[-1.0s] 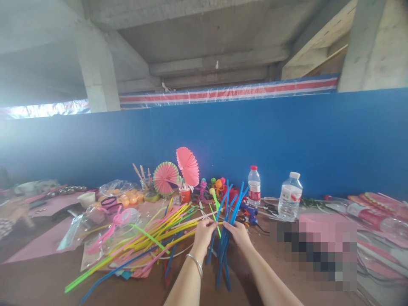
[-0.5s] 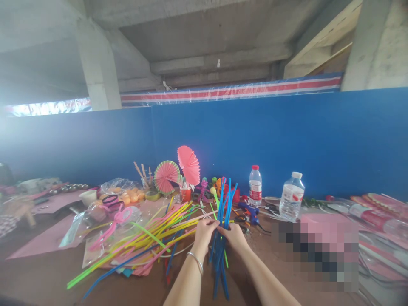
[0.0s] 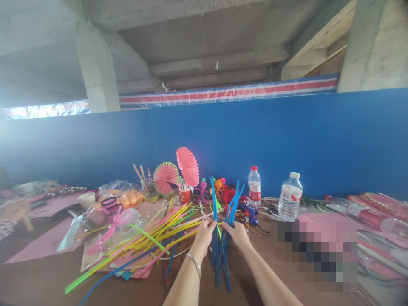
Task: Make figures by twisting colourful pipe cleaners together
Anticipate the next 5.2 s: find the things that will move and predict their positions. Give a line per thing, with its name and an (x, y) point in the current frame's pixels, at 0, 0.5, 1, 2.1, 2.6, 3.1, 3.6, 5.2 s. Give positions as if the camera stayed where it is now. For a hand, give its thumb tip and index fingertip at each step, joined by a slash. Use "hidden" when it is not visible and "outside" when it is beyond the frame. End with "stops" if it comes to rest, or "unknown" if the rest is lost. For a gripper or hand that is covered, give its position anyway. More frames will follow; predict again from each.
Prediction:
bundle of blue pipe cleaners: (224, 231) (228, 230) (225, 231) (229, 229) (221, 225) (227, 219) (245, 224) (250, 244)
single blue pipe cleaner: (131, 261) (131, 261) (131, 261) (131, 261) (131, 261) (131, 261) (131, 261) (174, 217)
left hand: (219, 221)/(219, 226) (225, 229)/(226, 230) (222, 225)/(221, 230) (227, 228)/(228, 228) (220, 222)/(220, 223) (223, 226)/(225, 225) (233, 236)/(235, 237) (187, 206)/(186, 212)
right hand: (223, 222)/(224, 228) (229, 218)/(228, 223) (229, 216)/(225, 222) (234, 214)/(233, 219) (235, 213)/(228, 222) (225, 219)/(226, 229) (245, 210)/(248, 227) (248, 209)/(252, 219)

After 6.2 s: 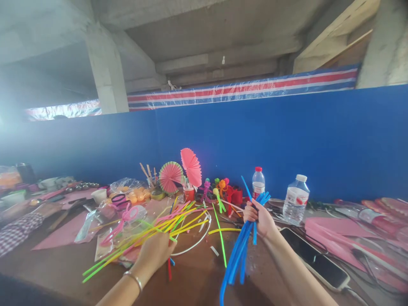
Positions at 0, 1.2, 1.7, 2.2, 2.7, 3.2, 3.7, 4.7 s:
bundle of blue pipe cleaners: (245, 235) (242, 238) (234, 212) (234, 196) (207, 186) (167, 181) (155, 186) (201, 191)
single blue pipe cleaner: (172, 260) (177, 247) (212, 203) hidden hidden hidden hidden hidden
right hand: (249, 199)/(253, 204) (249, 208)/(250, 212) (222, 195)/(221, 194) (231, 179)/(231, 192) (213, 201)/(215, 206) (217, 191)/(214, 199) (242, 191)/(243, 197) (218, 198)/(216, 200)

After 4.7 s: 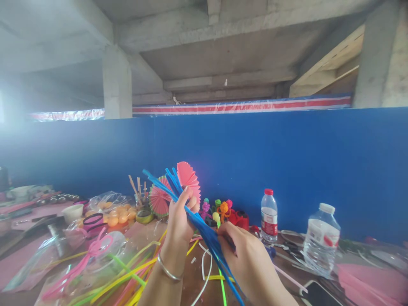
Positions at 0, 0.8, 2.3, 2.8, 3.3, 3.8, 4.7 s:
bundle of blue pipe cleaners: (199, 224) (204, 231) (210, 238) (236, 242) (231, 240) (214, 242) (230, 247)
left hand: (190, 186)/(190, 199) (228, 216)/(226, 217) (215, 200)/(215, 209) (244, 214)/(248, 216) (255, 240)/(251, 245) (221, 204)/(222, 213) (255, 239)/(243, 247)
right hand: (223, 237)/(219, 240) (241, 222)/(245, 214) (344, 204)/(333, 201) (246, 210)/(245, 214) (297, 197)/(292, 199) (364, 217)/(347, 213) (263, 207)/(257, 210)

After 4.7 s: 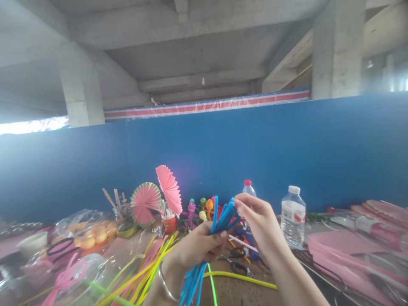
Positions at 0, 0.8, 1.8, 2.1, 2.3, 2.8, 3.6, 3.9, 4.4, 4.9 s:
bundle of blue pipe cleaners: (207, 247) (209, 243) (219, 243) (219, 243) (218, 243) (212, 241) (216, 242) (220, 242) (218, 244) (217, 244)
left hand: (230, 233)/(221, 243) (226, 237)/(220, 239) (219, 216)/(221, 218) (218, 218)/(221, 218) (218, 218)/(221, 219) (214, 212)/(216, 216) (218, 209)/(224, 204) (218, 209)/(221, 207) (214, 211)/(216, 219) (212, 210)/(211, 212)
right hand: (235, 201)/(231, 205) (215, 220)/(211, 225) (220, 211)/(221, 223) (219, 209)/(227, 225) (219, 209)/(229, 225) (219, 208)/(217, 218) (219, 208)/(218, 219) (219, 207)/(216, 214) (217, 211)/(215, 220) (214, 211)/(208, 210)

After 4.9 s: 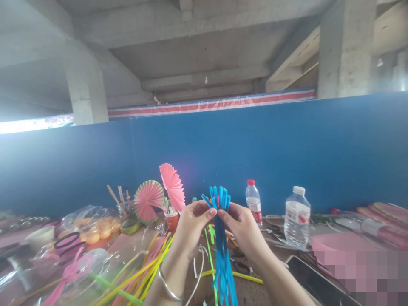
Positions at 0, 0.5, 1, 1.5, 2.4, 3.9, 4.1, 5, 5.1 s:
left hand: (217, 208)/(216, 210) (217, 207)/(219, 208) (214, 205)/(216, 202) (215, 208)/(219, 206) (221, 217)/(218, 212) (225, 210)/(227, 204) (220, 208)/(221, 202) (220, 207)/(221, 204) (212, 204)/(211, 199)
right hand: (219, 209)/(212, 209) (220, 210)/(212, 208) (221, 210)/(212, 207) (219, 210)/(212, 206) (220, 209)/(214, 208) (227, 202)/(223, 201) (226, 202)/(220, 198) (230, 202)/(226, 204) (230, 202)/(227, 208)

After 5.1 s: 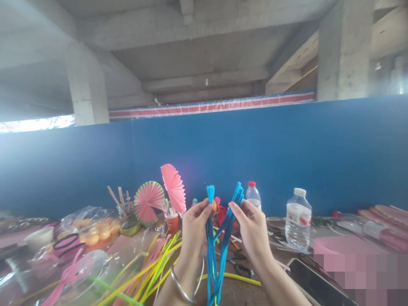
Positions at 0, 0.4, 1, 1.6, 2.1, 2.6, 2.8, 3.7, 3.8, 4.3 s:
bundle of blue pipe cleaners: (218, 241) (221, 243) (222, 242) (221, 242) (220, 241) (226, 242) (218, 242) (218, 242) (219, 241) (225, 242)
left hand: (214, 205)/(213, 200) (220, 210)/(221, 201) (224, 215)/(229, 210) (222, 212)/(227, 210) (221, 211)/(220, 202) (226, 214)/(228, 216) (223, 211)/(225, 209) (218, 208)/(220, 210) (221, 210)/(225, 210) (229, 215)/(232, 212)
right hand: (232, 203)/(229, 209) (221, 210)/(220, 219) (224, 213)/(225, 215) (226, 210)/(222, 211) (227, 206)/(223, 206) (227, 207)/(225, 206) (225, 207)/(220, 204) (223, 209)/(221, 213) (226, 209)/(224, 213) (226, 209)/(231, 217)

